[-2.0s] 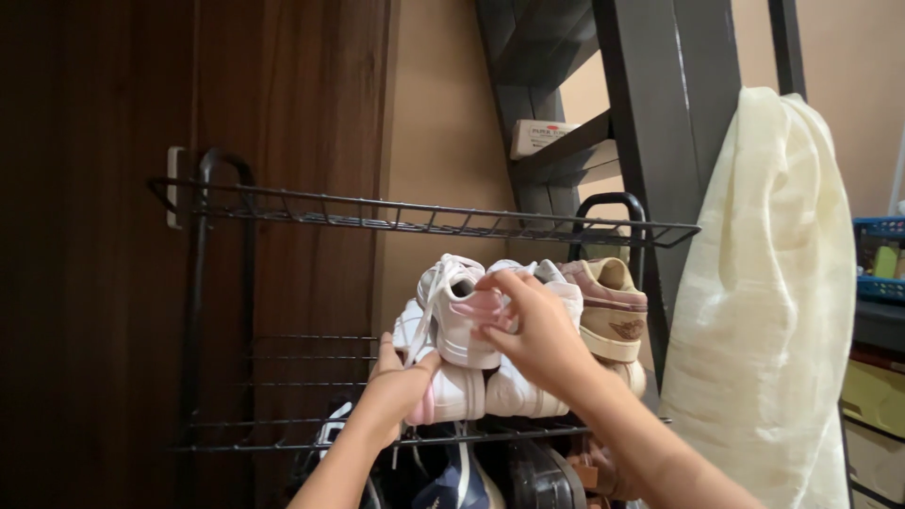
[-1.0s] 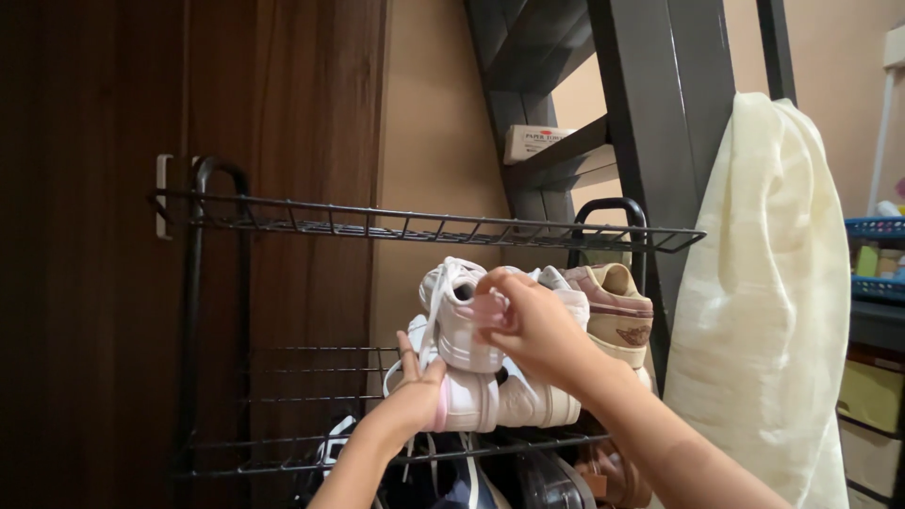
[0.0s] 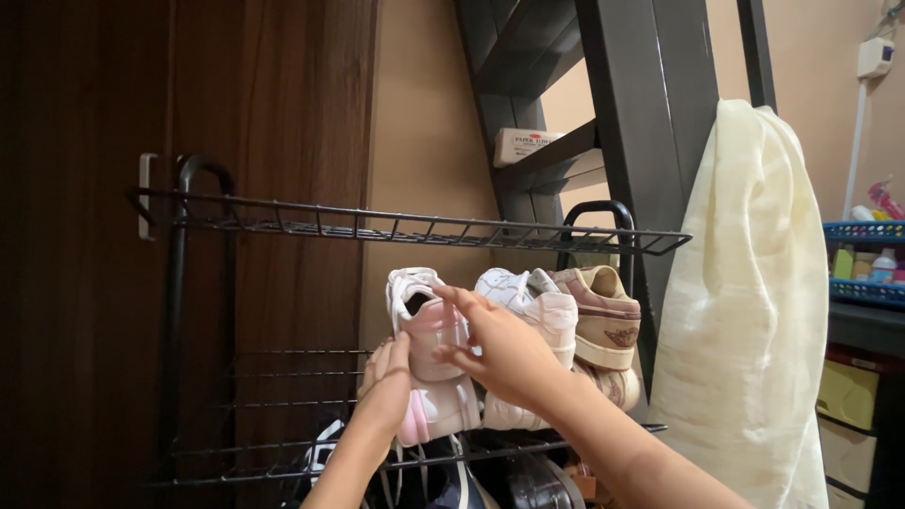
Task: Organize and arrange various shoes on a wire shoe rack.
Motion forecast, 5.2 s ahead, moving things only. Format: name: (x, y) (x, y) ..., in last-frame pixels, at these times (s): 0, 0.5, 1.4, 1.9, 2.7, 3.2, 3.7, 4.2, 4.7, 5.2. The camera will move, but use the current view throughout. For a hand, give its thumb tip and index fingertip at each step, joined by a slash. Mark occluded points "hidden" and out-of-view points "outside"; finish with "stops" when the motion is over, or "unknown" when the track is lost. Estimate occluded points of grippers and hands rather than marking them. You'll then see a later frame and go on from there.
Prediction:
white sneaker with pink heel: (426, 321) (468, 303) (462, 320) (449, 326) (464, 326) (463, 332) (468, 336) (443, 324) (431, 324) (372, 352)
white sneaker with pink heel: (436, 404) (461, 394) (454, 398) (450, 409) (437, 399) (441, 412) (449, 420) (390, 408) (293, 345) (172, 359)
left hand: (400, 337)/(397, 335) (475, 381)/(428, 362) (428, 355)/(415, 359) (403, 354)/(395, 359) (384, 373)/(367, 357) (418, 365)/(384, 353) (440, 367)/(401, 362) (455, 435)/(404, 357) (354, 426)/(375, 360) (283, 402)/(306, 358)
right hand: (435, 354)/(438, 283) (475, 316)/(495, 272) (483, 355)/(481, 301) (461, 358)/(460, 303) (483, 357)/(501, 297) (482, 369)/(501, 285) (488, 381)/(500, 303) (458, 380)/(485, 323) (443, 368)/(474, 309) (405, 415)/(363, 371)

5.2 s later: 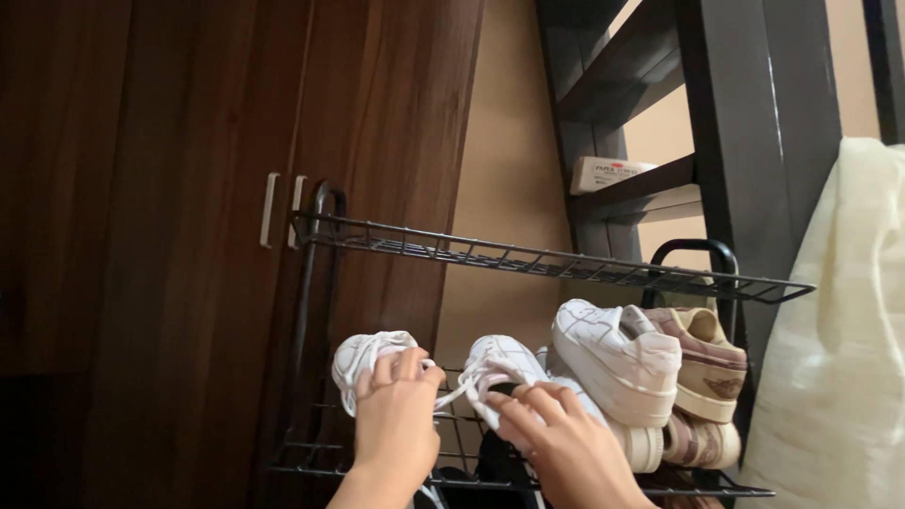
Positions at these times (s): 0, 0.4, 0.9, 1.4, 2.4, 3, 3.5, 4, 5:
white sneaker with pink heel: (503, 379) (494, 392) (513, 407) (502, 415) (514, 410) (509, 406) (512, 400) (507, 386) (495, 420)
white sneaker with pink heel: (373, 370) (367, 391) (367, 391) (367, 391) (367, 391) (367, 391) (367, 391) (367, 391) (349, 419)
left hand: (421, 417)/(443, 378) (446, 407)/(454, 354) (488, 435)/(476, 378) (430, 434)/(431, 424) (496, 445)/(485, 435) (486, 438)/(489, 433) (432, 459)/(426, 428) (491, 408)/(496, 420) (314, 416)/(316, 423)
right hand: (534, 447)/(497, 396) (506, 470)/(472, 399) (520, 486)/(509, 411) (529, 485)/(514, 423) (534, 480)/(519, 413) (532, 475)/(519, 414) (532, 448)/(526, 395) (483, 428)/(482, 394) (345, 434)/(381, 402)

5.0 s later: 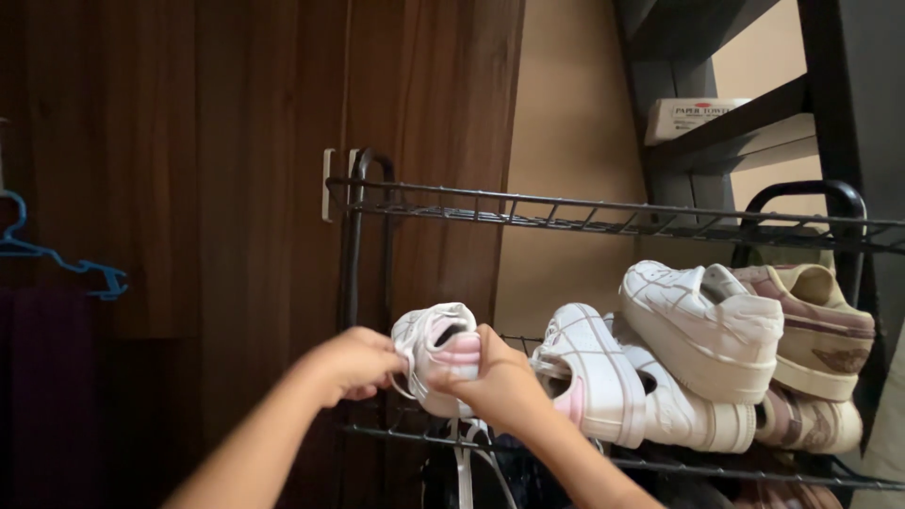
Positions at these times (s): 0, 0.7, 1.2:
white sneaker with pink heel: (437, 358) (423, 375) (440, 371)
left hand: (405, 358)/(407, 365) (426, 261)/(422, 280) (462, 323)/(449, 291)
right hand: (434, 374)/(466, 347) (420, 281)/(419, 268) (494, 267)/(483, 265)

